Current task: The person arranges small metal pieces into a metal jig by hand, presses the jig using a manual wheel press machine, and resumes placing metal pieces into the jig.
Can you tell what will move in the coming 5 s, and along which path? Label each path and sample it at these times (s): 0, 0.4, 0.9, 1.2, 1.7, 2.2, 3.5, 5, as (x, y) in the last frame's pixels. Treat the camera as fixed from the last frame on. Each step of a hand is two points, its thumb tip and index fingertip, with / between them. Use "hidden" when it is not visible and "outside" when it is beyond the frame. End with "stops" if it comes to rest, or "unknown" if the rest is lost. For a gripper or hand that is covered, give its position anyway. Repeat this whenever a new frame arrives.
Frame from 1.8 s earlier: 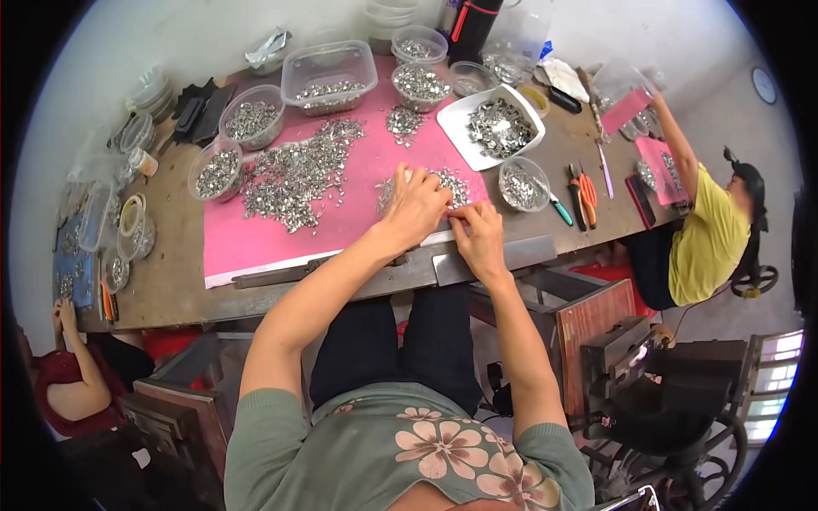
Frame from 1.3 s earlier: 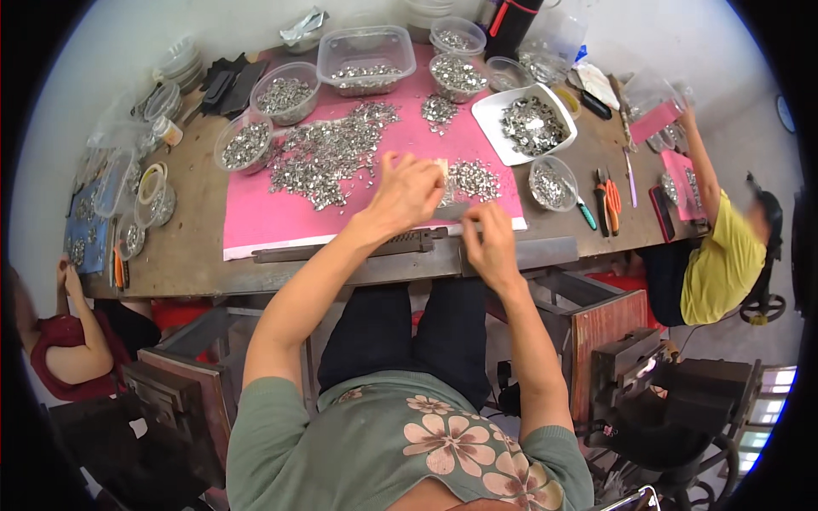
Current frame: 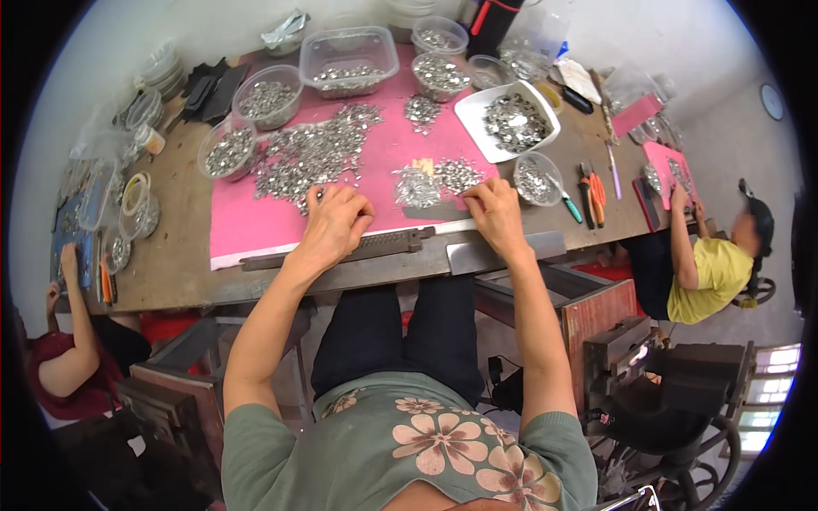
left hand: (367, 218)/(365, 214) (383, 241)/(383, 237) (383, 242)/(385, 236) (393, 241)/(388, 231) (329, 223)/(326, 218) (325, 215)/(322, 213) (327, 242)/(329, 228) (312, 226)/(310, 224)
right hand: (469, 200)/(470, 195) (429, 225)/(432, 220) (408, 239)/(408, 234) (517, 177)/(518, 166) (529, 177)/(529, 175) (518, 173)/(519, 171) (460, 213)/(465, 212) (499, 238)/(499, 232)

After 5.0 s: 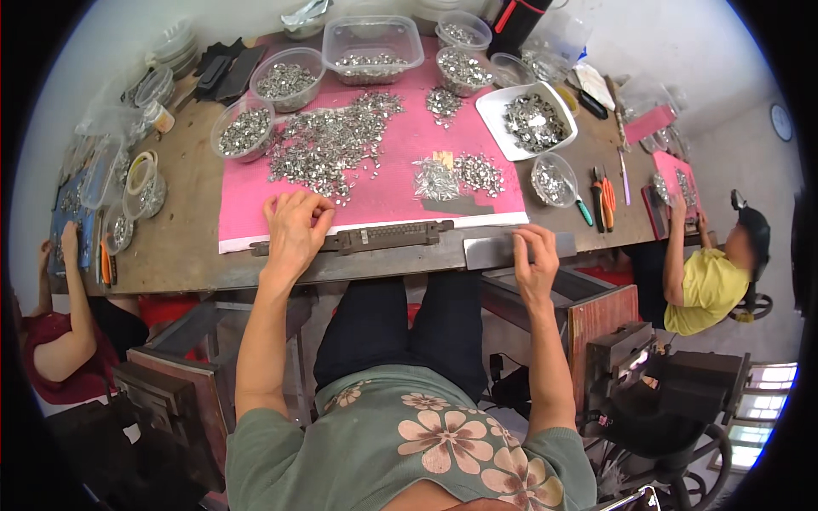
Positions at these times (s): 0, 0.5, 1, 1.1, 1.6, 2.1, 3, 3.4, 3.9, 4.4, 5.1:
left hand: (330, 212)/(329, 210) (338, 211)/(334, 209) (337, 210)/(333, 209) (339, 210)/(335, 208) (381, 237)/(378, 232) (340, 205)/(338, 202) (375, 230)/(372, 226) (383, 232)/(383, 222) (344, 236)/(344, 219) (344, 206)/(338, 201) (336, 206)/(333, 202)
right hand: (517, 237)/(518, 232) (376, 207)/(375, 202) (359, 192)/(368, 188) (360, 191)/(368, 187) (397, 233)/(400, 227) (397, 234)/(397, 229) (403, 214)/(403, 210) (406, 235)/(405, 229) (397, 211)/(393, 204) (353, 195)/(349, 190) (371, 202)/(364, 198)

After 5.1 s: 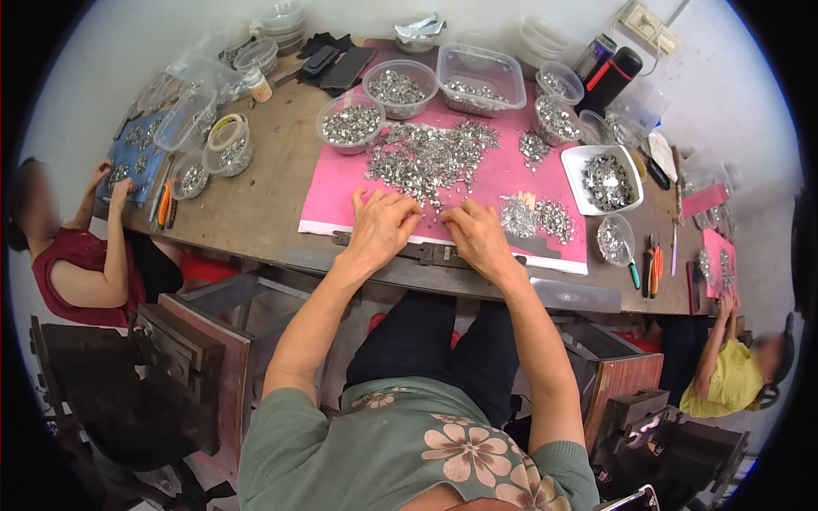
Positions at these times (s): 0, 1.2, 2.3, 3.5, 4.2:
left hand: (417, 216)/(415, 213) (423, 218)/(420, 217) (473, 255)/(473, 244) (454, 196)/(455, 192) (446, 226)/(445, 221)
right hand: (450, 221)/(444, 216) (483, 256)/(486, 253) (513, 255)/(514, 249) (472, 203)/(473, 197) (474, 212)/(476, 209)

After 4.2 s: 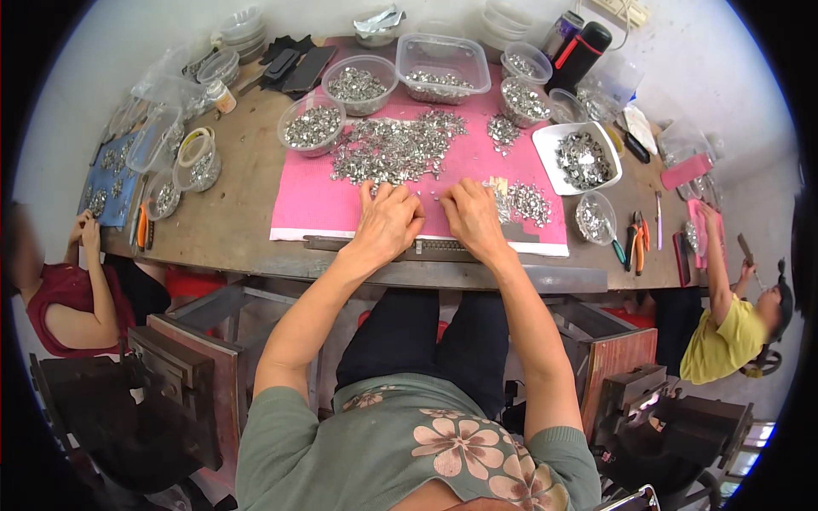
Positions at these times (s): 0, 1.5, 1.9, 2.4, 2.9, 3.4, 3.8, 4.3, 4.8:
left hand: (417, 220)/(416, 215) (421, 237)/(421, 233) (431, 219)/(436, 196) (435, 196)/(427, 162) (431, 196)/(428, 164) (415, 219)/(418, 205) (422, 196)/(423, 191) (422, 210)/(421, 206) (430, 241)/(430, 238)
right hand: (445, 203)/(447, 199) (439, 242)/(442, 239) (457, 211)/(451, 202) (444, 190)/(434, 167) (452, 193)/(443, 174) (465, 203)/(455, 193) (446, 204)/(447, 198) (437, 207)/(440, 202) (447, 234)/(449, 228)

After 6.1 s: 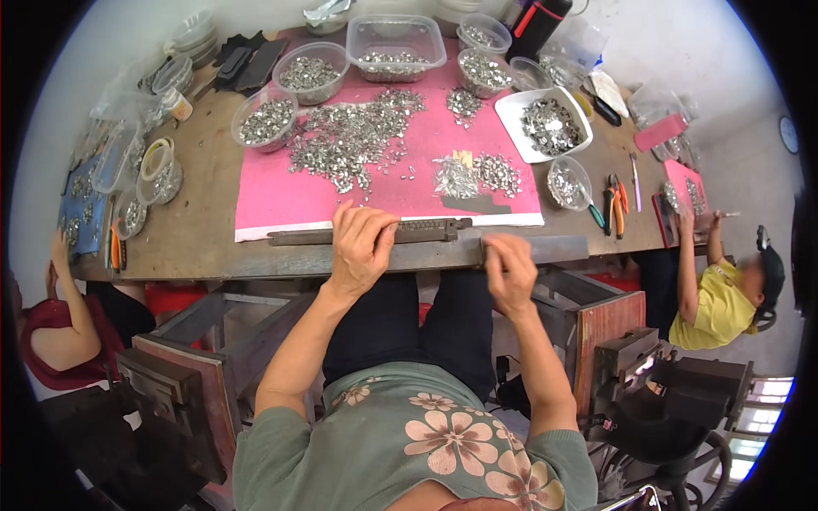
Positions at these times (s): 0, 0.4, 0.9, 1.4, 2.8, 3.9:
left hand: (392, 225)/(393, 218) (406, 220)/(396, 205) (388, 173)/(385, 168) (383, 176)/(381, 172) (375, 172)/(384, 164) (399, 166)/(395, 157)
right hand: (493, 248)/(491, 237) (456, 195)/(452, 186) (421, 183)/(425, 182) (422, 224)/(424, 221) (429, 180)/(426, 176) (410, 162)/(406, 158)

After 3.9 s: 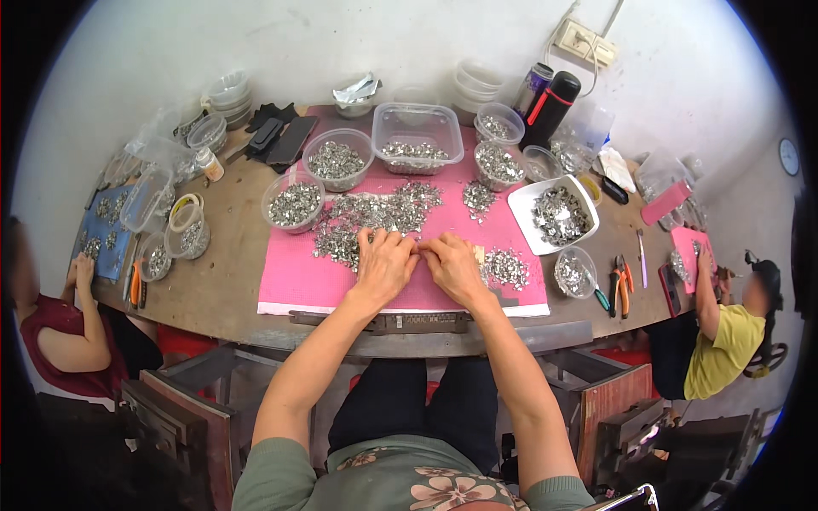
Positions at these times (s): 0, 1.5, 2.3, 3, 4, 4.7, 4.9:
left hand: (415, 257)/(412, 248) (415, 268)/(412, 264) (437, 317)/(435, 312) (433, 312)/(437, 301) (437, 318)/(438, 304) (323, 325)/(313, 307) (317, 333)/(311, 312)
right hand: (426, 252)/(422, 249) (434, 269)/(435, 267) (452, 315)/(452, 308) (424, 227)/(425, 226) (455, 315)/(457, 310) stops

